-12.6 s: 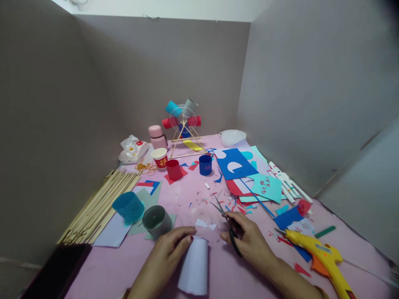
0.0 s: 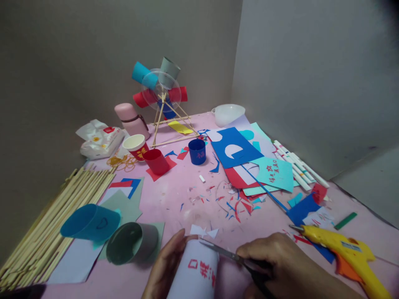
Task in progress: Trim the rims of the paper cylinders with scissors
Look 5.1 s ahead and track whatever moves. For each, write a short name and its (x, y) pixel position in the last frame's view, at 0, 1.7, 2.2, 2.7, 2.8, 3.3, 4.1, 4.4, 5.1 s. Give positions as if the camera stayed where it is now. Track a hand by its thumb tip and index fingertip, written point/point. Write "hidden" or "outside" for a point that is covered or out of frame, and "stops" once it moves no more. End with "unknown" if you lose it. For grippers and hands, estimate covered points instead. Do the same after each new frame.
black-handled scissors: (242, 261) (241, 245) (247, 231) (245, 231) (245, 232) (244, 234) (245, 237) (243, 242) (227, 244)
lavender paper cylinder with red writing: (196, 271) (213, 272) (199, 233) (175, 183) (173, 187) (173, 178) (171, 185) stops
gray-green paper cylinder: (132, 243) (132, 243) (132, 243) (132, 243) (132, 243) (132, 243) (132, 243) (133, 242) (186, 234)
right hand: outside (231, 287)/(222, 236) (232, 240)/(228, 221) (230, 244)/(227, 222) (230, 247)/(227, 223) (230, 247)/(227, 223) (230, 250)/(227, 227) (227, 255)/(225, 230) (197, 263)/(209, 232)

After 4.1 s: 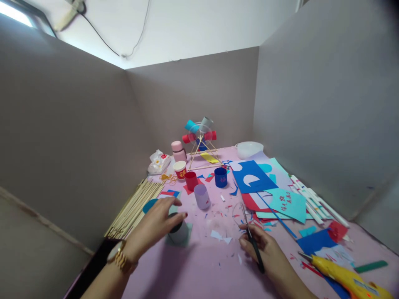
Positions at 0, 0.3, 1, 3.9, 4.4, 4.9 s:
black-handled scissors: (251, 237) (249, 240) (234, 226) (237, 249) stops
gray-green paper cylinder: (178, 230) (177, 225) (209, 225) hidden hidden (208, 247)
left hand: (187, 211)/(185, 207) (179, 228)/(177, 234) (207, 247)/(211, 244) unknown
right hand: (238, 239)/(239, 230) (235, 241)/(238, 232) (216, 229)/(224, 220) (237, 274)/(234, 265) (235, 276)/(234, 267) (241, 276)/(249, 269)

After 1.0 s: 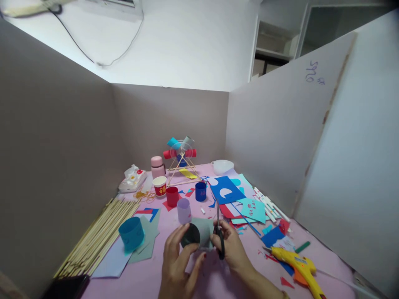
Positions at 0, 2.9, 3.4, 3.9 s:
black-handled scissors: (219, 230) (220, 256) stops
gray-green paper cylinder: (197, 234) hidden hidden (196, 258)
right hand: (205, 235)/(210, 227) (222, 280)/(219, 271) (221, 282)/(219, 273) (225, 280)/(232, 269)

